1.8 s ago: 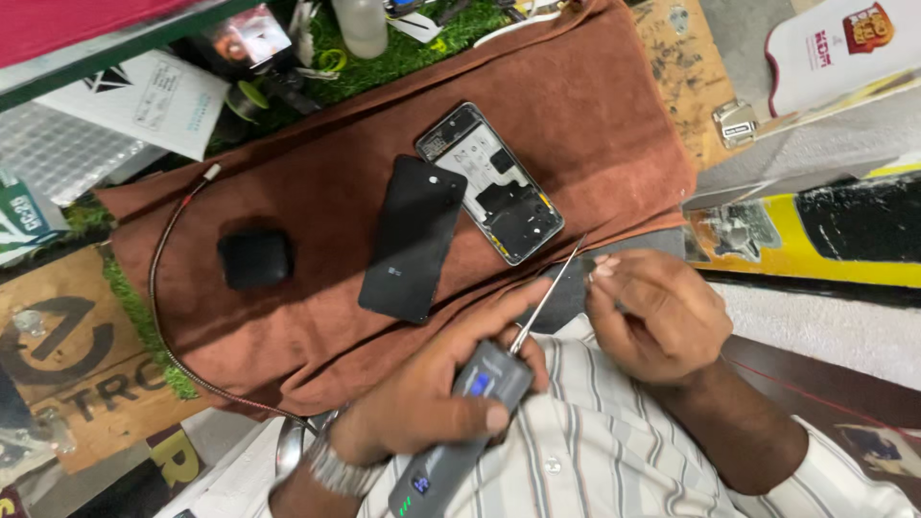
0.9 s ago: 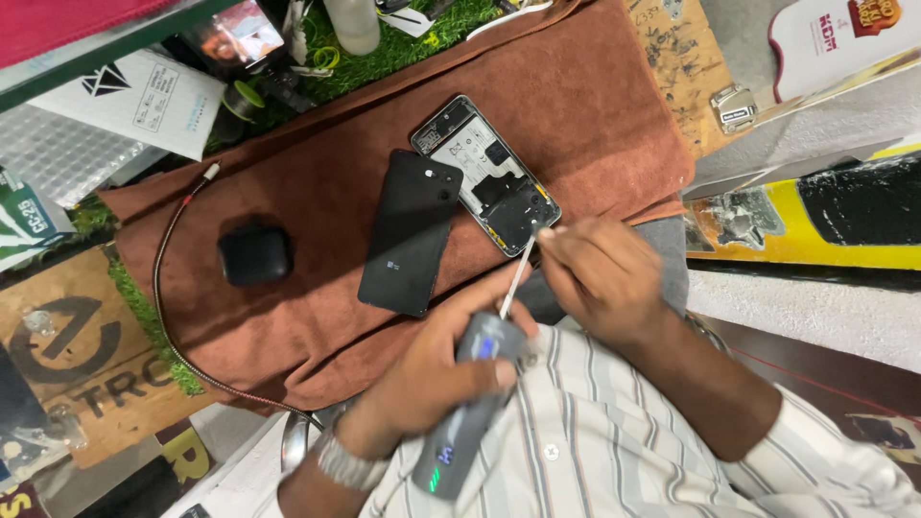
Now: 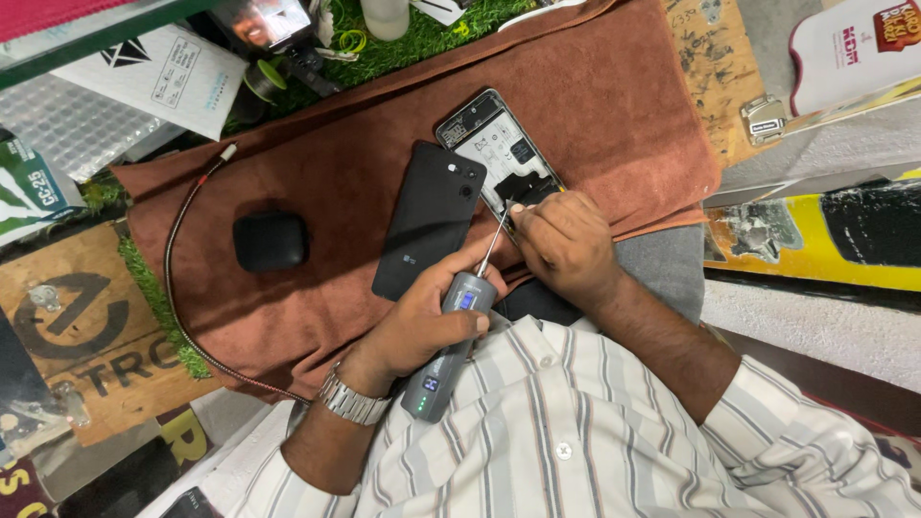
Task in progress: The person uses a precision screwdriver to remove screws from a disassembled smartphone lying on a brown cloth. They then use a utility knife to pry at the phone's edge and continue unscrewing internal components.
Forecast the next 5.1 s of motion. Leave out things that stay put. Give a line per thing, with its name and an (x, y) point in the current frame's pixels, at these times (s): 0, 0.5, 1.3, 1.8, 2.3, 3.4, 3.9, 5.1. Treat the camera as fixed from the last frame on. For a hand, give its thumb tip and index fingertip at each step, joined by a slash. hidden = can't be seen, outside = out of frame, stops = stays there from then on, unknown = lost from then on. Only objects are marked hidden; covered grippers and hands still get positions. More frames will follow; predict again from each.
gray electric precision screwdriver: (450, 342) (450, 350) (459, 427) (461, 425) (493, 445) (448, 423) (435, 433) (446, 451)
small metal blade piece: (511, 206) (514, 214) (542, 228) (565, 241) hidden (575, 247) (635, 192) (599, 225)
left hand: (484, 325)/(500, 237) (485, 335)/(507, 241) (496, 437)/(544, 285) (494, 426)/(537, 281) (492, 483)/(567, 343) (485, 407)/(540, 290) (468, 427)/(550, 313) (466, 430)/(566, 329)
right hand: (518, 228)/(515, 215) (515, 227)/(517, 223) (658, 178)/(663, 181) (565, 248)/(578, 256) (648, 158)/(652, 157) (593, 247)/(590, 242) (643, 191)/(647, 191) (626, 224)/(617, 223)

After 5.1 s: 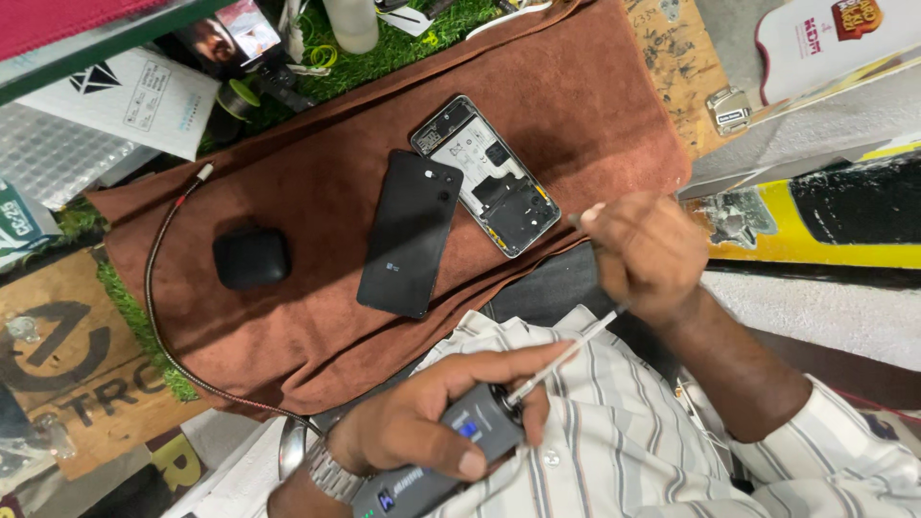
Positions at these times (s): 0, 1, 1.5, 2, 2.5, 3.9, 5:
gray electric precision screwdriver: (439, 453) (409, 382) (416, 329) (423, 299) (430, 301) hidden (499, 336)
small metal blade piece: (576, 220) (571, 138) (569, 104) stops
left hand: (456, 430)/(552, 324) (417, 354)/(492, 269) (395, 331)/(466, 266) (447, 292)/(461, 269) (452, 284)/(455, 268) unknown
right hand: (604, 218)/(594, 217) (587, 133)/(584, 120) outside outside outside outside (661, 267)/(622, 214)

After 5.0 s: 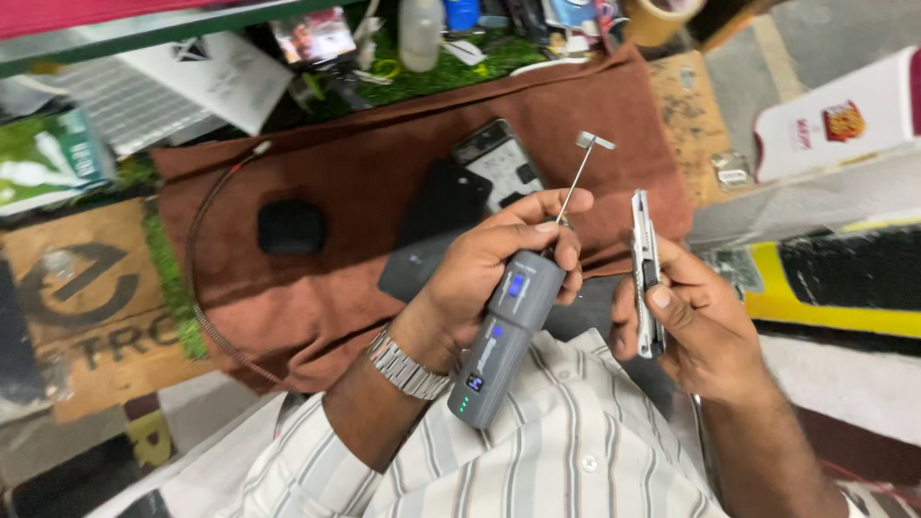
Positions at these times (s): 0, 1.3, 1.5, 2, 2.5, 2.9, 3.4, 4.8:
gray electric precision screwdriver: (507, 334) (482, 390) (481, 391) (477, 395) (477, 405) (475, 397) stops
silver utility knife: (646, 273) (648, 275) (635, 272) (630, 268) (692, 223) (646, 286) (632, 276) (616, 272)
left hand: (542, 230)/(577, 215) (590, 278)/(624, 284) (589, 280)/(621, 285) (586, 292)/(608, 284) (591, 311)/(617, 304) (586, 297)/(608, 291) (583, 295)/(607, 294) (568, 301)/(584, 296)
right hand: (661, 291)/(630, 243) (637, 284)/(647, 246) (631, 285)/(639, 247) (632, 278)/(635, 243) (685, 235)/(689, 213) (645, 292)/(640, 264) (635, 283)/(632, 258) (625, 290)/(626, 255)

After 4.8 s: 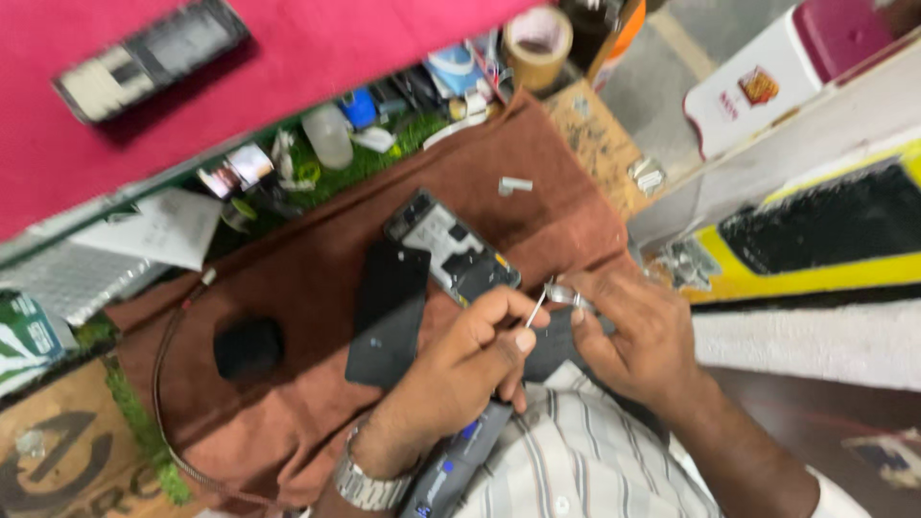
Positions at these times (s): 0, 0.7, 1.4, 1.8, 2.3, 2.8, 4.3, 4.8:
gray electric precision screwdriver: (458, 460) (458, 470) (454, 464) (452, 470) (456, 469) (458, 471) (494, 383) (491, 381)
silver utility knife: (567, 298) (645, 244) (625, 280) (591, 305) (608, 287) (614, 289) (618, 236) (472, 244)
left hand: (527, 340)/(542, 330) (532, 339)/(552, 335) (531, 329)/(555, 330) (533, 339)/(556, 353) (544, 345)/(565, 357) (551, 355)/(571, 362) (450, 240)/(466, 233) (430, 240)/(445, 237)
right hand: (581, 313)/(570, 281) (648, 256)/(636, 237) (604, 279)/(582, 251) (579, 312)/(558, 304) (582, 311)/(579, 310) (586, 319)/(594, 315) (619, 253)/(621, 211) (488, 258)/(484, 240)

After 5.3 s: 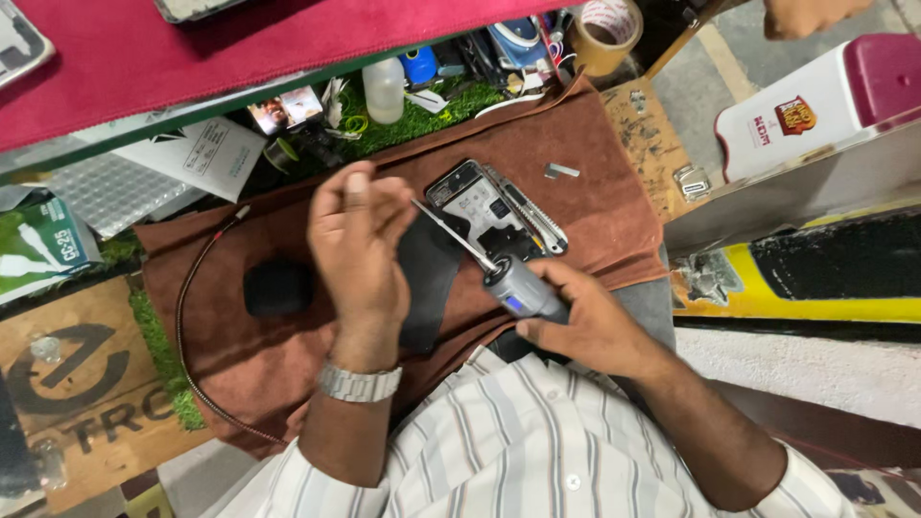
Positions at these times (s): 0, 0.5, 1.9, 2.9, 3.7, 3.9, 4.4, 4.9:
gray electric precision screwdriver: (528, 294) (558, 264) (605, 298) (618, 276) (606, 288) (601, 290) (604, 287) (576, 325)
disassembled smartphone: (485, 220) (485, 220) (485, 220) (495, 241) (391, 246) (444, 302) (525, 306) (425, 272)
black phone back cover: (429, 281) (429, 281) (389, 249) (367, 242) stops
left hand: (358, 182)/(371, 178) (442, 215)/(446, 206) (422, 244)/(366, 164) (476, 268)/(516, 242) (356, 217)/(371, 221) (409, 322)/(406, 258) (435, 365)/(436, 270) (342, 195)/(363, 189)
right hand: (521, 325)/(512, 280) (569, 294)/(558, 239) (606, 310)/(583, 284) (632, 260)/(585, 247) (601, 296)/(588, 250) (594, 300)/(584, 254) (607, 281)/(594, 240) (609, 291)/(568, 261)

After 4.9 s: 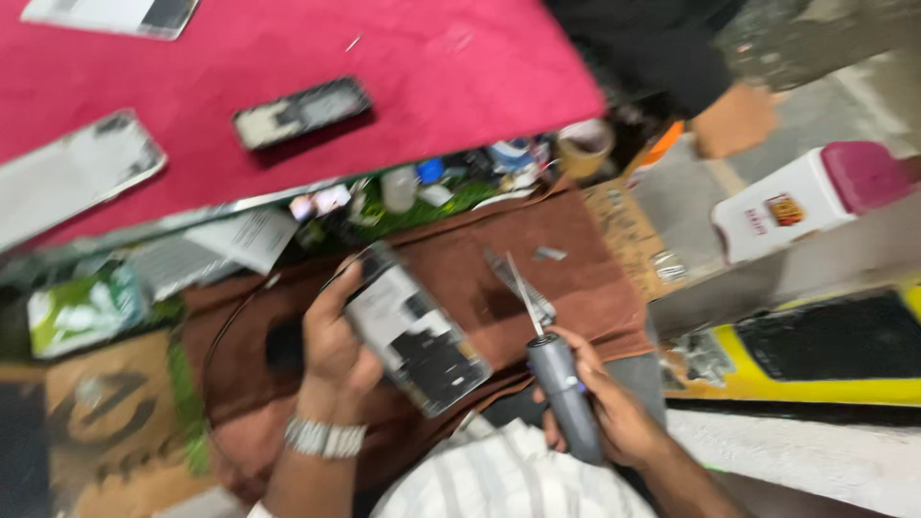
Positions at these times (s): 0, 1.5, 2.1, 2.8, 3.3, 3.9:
gray electric precision screwdriver: (564, 394) (570, 422) stops
disassembled smartphone: (413, 329) (445, 365) (441, 365) (439, 364) stops
left hand: (354, 266)/(373, 261) (406, 270)/(509, 292) (397, 267)/(499, 287) (396, 266)/(499, 288) (390, 266)/(493, 274) (386, 265)/(491, 267)
right hand: (592, 361)/(558, 332) (585, 425)/(561, 373) (583, 420)/(560, 375) stops

